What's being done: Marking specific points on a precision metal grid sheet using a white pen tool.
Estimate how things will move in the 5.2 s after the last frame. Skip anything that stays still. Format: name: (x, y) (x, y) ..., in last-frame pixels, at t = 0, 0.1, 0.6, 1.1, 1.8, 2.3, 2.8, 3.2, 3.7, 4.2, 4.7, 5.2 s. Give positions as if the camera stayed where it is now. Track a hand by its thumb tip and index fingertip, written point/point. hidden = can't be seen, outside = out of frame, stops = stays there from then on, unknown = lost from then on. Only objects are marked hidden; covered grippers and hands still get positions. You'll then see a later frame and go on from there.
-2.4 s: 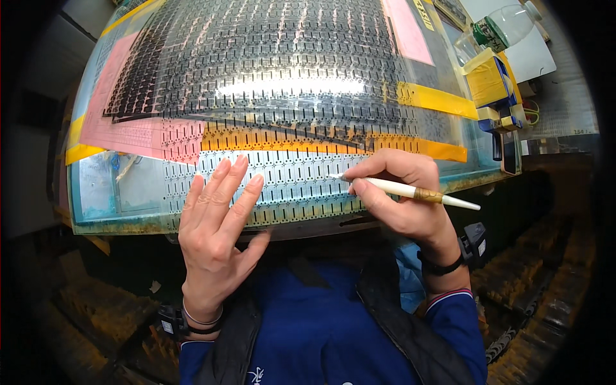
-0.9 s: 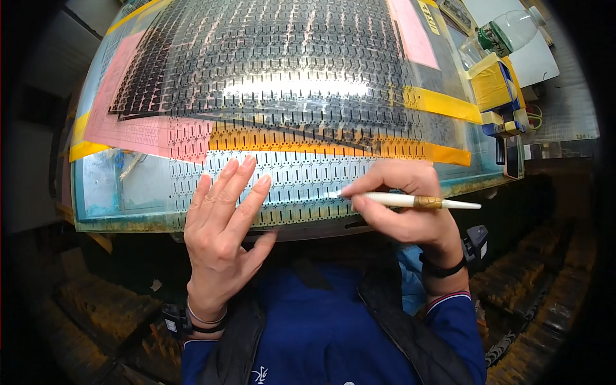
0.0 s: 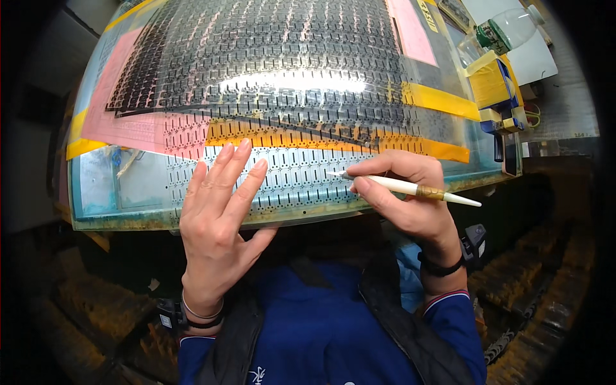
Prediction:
white pen tool with gold band: (408, 189) (405, 192) (403, 186) (395, 200) (383, 205) (452, 178) (432, 235) (408, 192) (415, 196) (413, 194) (413, 205) (403, 192)
right hand: (358, 183)/(352, 173) (354, 188)/(349, 178) (356, 180)/(351, 173) (345, 206)/(341, 199) (335, 203)/(328, 191) (401, 164)/(387, 138) (378, 245)/(345, 232) (360, 186)/(355, 174) (365, 192)/(360, 184) (366, 195)/(361, 186) (364, 201)/(359, 191) (356, 191)/(349, 178)

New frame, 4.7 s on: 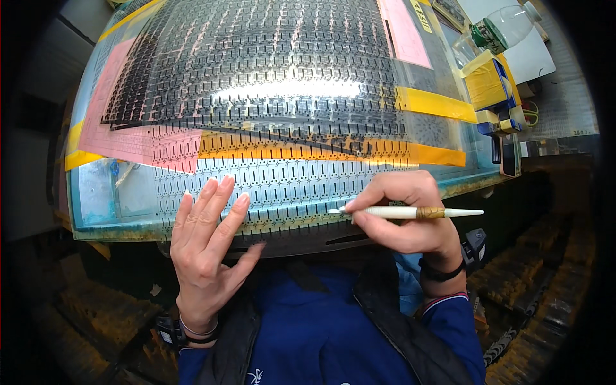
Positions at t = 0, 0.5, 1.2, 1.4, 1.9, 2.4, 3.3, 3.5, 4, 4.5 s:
white pen tool with gold band: (408, 213) (398, 200) (411, 204) (413, 211) (404, 192) (401, 208) (405, 194) (407, 204) (404, 205) (419, 196)
right hand: (359, 209)/(354, 200) (350, 200)/(344, 186) (365, 204)/(360, 197) (367, 211)/(362, 203) (352, 187)/(350, 176) (351, 208)/(343, 196) (354, 192)/(348, 182) (357, 194)/(353, 183) (356, 207)/(350, 197) (367, 199)/(361, 189)

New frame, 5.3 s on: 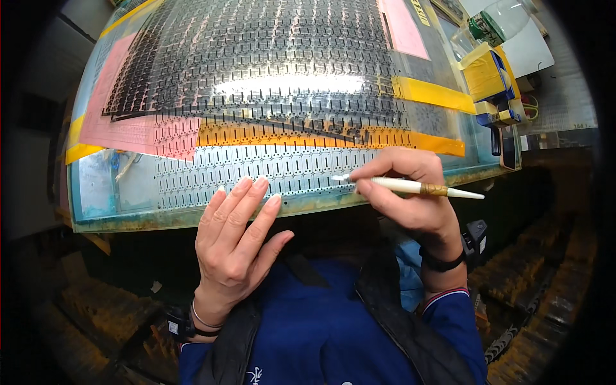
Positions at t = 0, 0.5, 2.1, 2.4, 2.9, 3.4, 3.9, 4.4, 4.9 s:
white pen tool with gold band: (411, 187) (409, 191) (404, 186) (402, 187) (407, 181) (398, 191) (413, 180) (412, 186) (412, 187)
right hand: (363, 185)/(357, 178) (360, 186)/(355, 176) (357, 181)/(350, 171) (356, 182)/(351, 172) (358, 177)/(354, 167) (349, 188)/(343, 177) (368, 175)/(364, 166) (365, 177)/(361, 168) (367, 181)/(361, 172)

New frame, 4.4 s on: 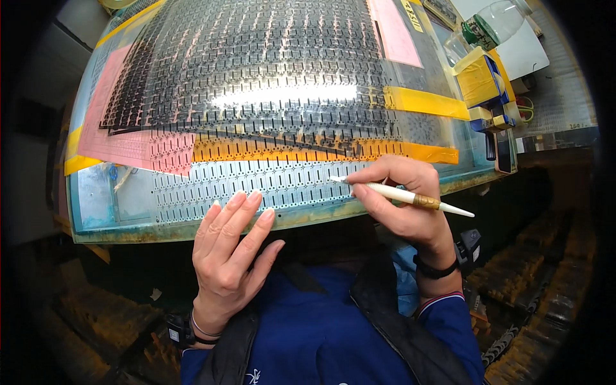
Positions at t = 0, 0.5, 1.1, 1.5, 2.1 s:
white pen tool with gold band: (404, 196) (404, 197) (422, 185) (410, 189) (461, 166)
right hand: (358, 189)/(353, 179) (359, 192)/(353, 183) (369, 179)/(364, 169) (365, 184)/(360, 173) (431, 121)/(398, 111)

